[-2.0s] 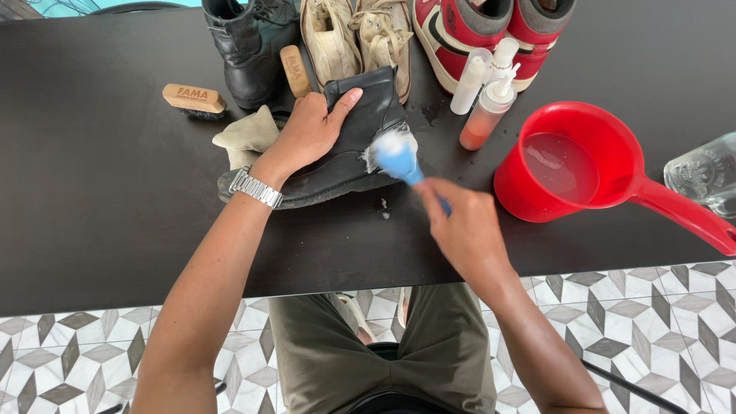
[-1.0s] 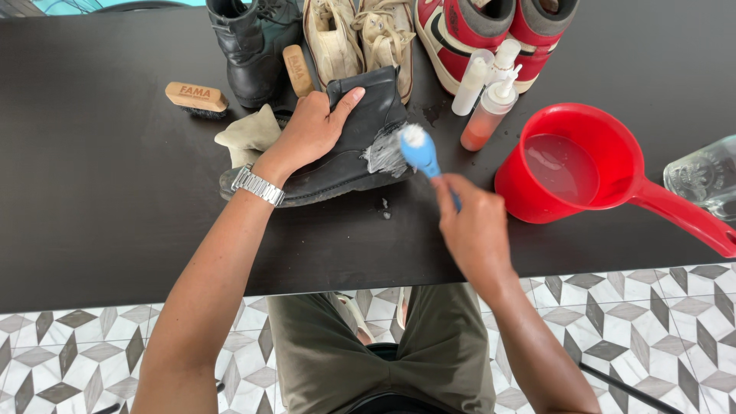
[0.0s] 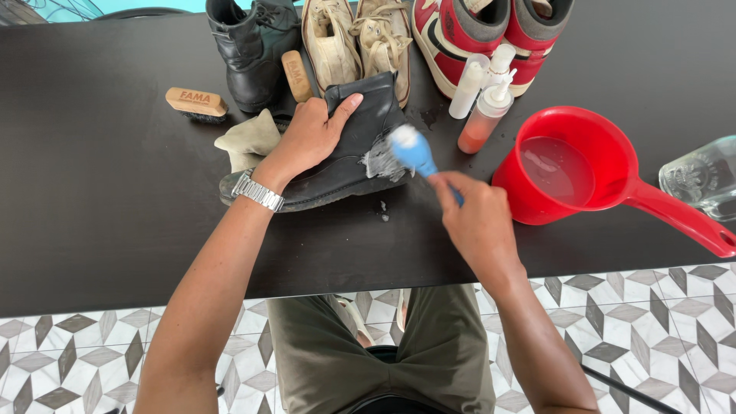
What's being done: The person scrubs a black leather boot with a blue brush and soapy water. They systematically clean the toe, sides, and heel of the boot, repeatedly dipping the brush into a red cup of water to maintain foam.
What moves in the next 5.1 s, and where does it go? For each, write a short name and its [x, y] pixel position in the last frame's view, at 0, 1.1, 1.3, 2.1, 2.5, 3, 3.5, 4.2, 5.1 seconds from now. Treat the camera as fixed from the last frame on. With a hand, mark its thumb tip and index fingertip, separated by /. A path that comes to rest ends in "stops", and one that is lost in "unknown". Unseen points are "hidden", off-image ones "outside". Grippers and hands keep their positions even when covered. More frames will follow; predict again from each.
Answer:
blue scrub brush: [431, 174] [431, 172] [416, 185] [436, 164] [406, 191] [417, 183] [437, 171] [416, 188] [423, 188]

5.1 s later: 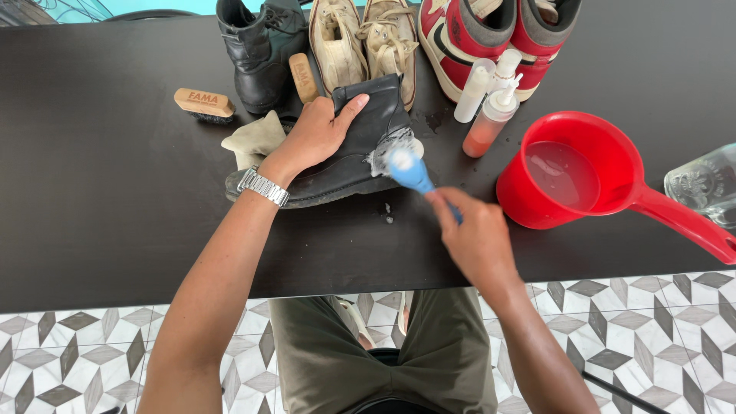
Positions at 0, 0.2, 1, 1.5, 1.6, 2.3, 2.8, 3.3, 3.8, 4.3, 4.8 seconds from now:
blue scrub brush: [428, 191] [428, 185] [434, 170] [419, 195] [436, 179] [430, 196] [442, 201] [449, 199] [445, 191] [435, 168] [435, 168]
left hand: [360, 100]/[331, 141] [359, 100]/[332, 141] [359, 103]/[334, 146] [359, 99]/[330, 142] [359, 99]/[332, 141] [360, 97]/[336, 138] [361, 97]/[335, 136] [362, 96]/[336, 136] [360, 97]/[338, 138] [356, 100]/[334, 139] [345, 191]/[312, 155]
right hand: [433, 197]/[431, 195] [433, 189]/[435, 188] [429, 184]/[431, 187] [418, 206]/[420, 202] [437, 192]/[437, 191] [430, 208]/[431, 203] [440, 212]/[440, 209] [444, 210]/[443, 209] [436, 204]/[438, 202] [438, 176]/[440, 175] [439, 178]/[440, 173]

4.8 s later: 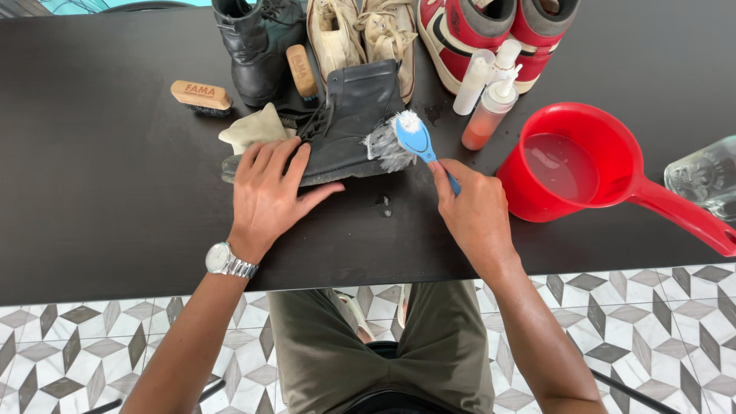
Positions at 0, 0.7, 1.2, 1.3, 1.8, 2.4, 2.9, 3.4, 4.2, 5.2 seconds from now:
blue scrub brush: [431, 160] [424, 179] [433, 166] [408, 188] [425, 177] [412, 191] [416, 186] [429, 189] [414, 171] [401, 180]
left hand: [342, 183]/[308, 147] [338, 167]/[309, 141] stops
right hand: [435, 169]/[437, 165] [430, 188]/[431, 179] [430, 184]/[431, 171] [422, 192]/[421, 180] [434, 186]/[437, 173] [418, 199]/[415, 189] [416, 199]/[415, 189] [426, 199]/[428, 188] [406, 186]/[410, 176] [401, 192]/[403, 182]

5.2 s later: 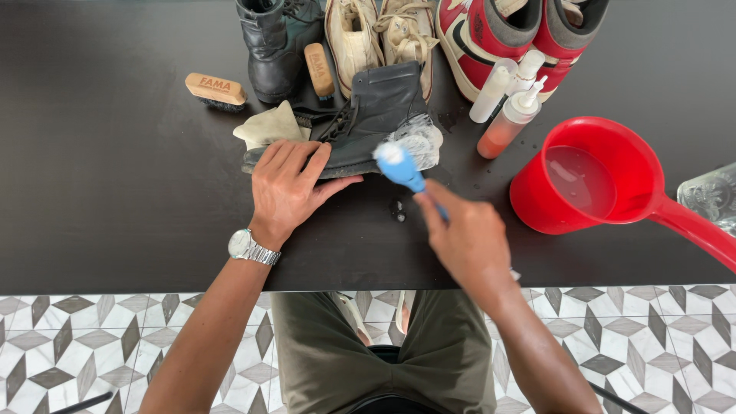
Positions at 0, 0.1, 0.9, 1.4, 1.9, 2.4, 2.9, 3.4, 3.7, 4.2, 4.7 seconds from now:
blue scrub brush: [420, 187] [449, 169] [430, 179] [416, 188] [426, 171] [436, 172] [440, 184] [421, 179] [424, 175] [445, 163] [435, 166]
right hand: [420, 199]/[422, 189] [439, 185]/[442, 176] [423, 193]/[426, 184] [431, 191]/[435, 181] [434, 174]/[437, 170] [438, 184]/[439, 179] [445, 193]/[445, 189] [417, 194]/[421, 185] [429, 185]/[434, 177] [441, 173]/[443, 172] [426, 182]/[431, 176]

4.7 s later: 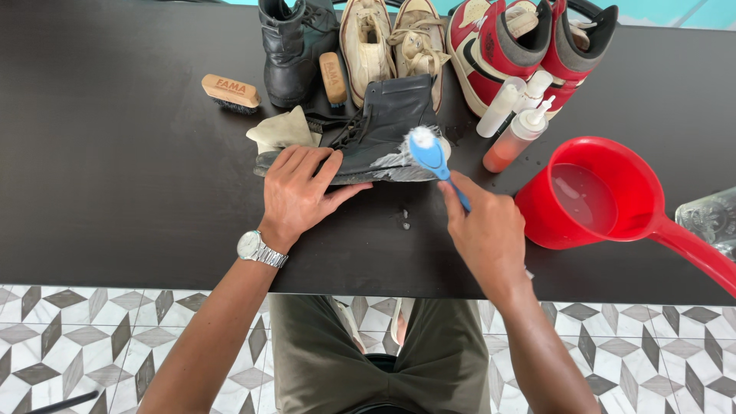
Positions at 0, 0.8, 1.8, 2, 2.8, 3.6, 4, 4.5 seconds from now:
black leather boot: [373, 147] [375, 148] [381, 149] [383, 147] [369, 150] [361, 154] [385, 163] [411, 179]
blue scrub brush: [445, 176] [464, 174] [432, 202] [472, 180] [429, 184] [405, 189] [444, 196] [646, 219]
left hand: [365, 179]/[340, 157] [366, 180]/[339, 159] [365, 183]/[335, 168] [367, 182]/[335, 167] [354, 184]/[330, 162] [343, 185]/[325, 162] [355, 199]/[338, 171] [361, 222]/[368, 171]
right hand: [436, 192]/[440, 186] [455, 185]/[459, 181] [436, 210]/[434, 201] [472, 187]/[472, 187] [418, 198]/[427, 198] [401, 208]/[405, 206] [453, 211]/[457, 200] [654, 225]/[642, 226]

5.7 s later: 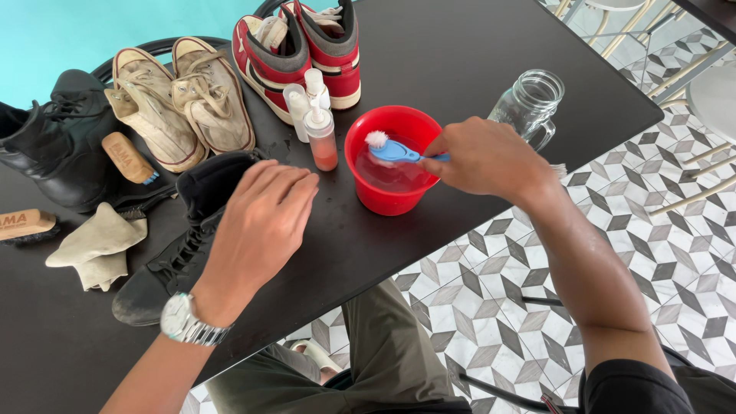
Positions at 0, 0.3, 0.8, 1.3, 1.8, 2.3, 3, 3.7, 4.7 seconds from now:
black leather boot: [198, 244] [198, 244] [175, 248] [182, 254] [181, 250] [164, 258] [158, 261] [173, 258] [181, 267]
blue scrub brush: [423, 159] [430, 149] [416, 142] [314, 224] [281, 224] [272, 226] [269, 216] [266, 193] [273, 233]
left hand: [312, 191]/[320, 181] [252, 219]/[217, 182] [260, 194]/[210, 181] [235, 172]/[231, 199] [203, 168]/[221, 167] [204, 168]/[203, 201] [194, 164]/[204, 200] [188, 179]/[212, 196] [191, 194]/[211, 191]
right hand: [422, 165]/[427, 166] [427, 156]/[435, 166] [416, 153]/[425, 146] [322, 237]/[323, 233] [287, 224]/[293, 223] [277, 227]/[280, 223] [278, 217]/[287, 211] [274, 202]/[280, 201] [282, 232]/[290, 224]

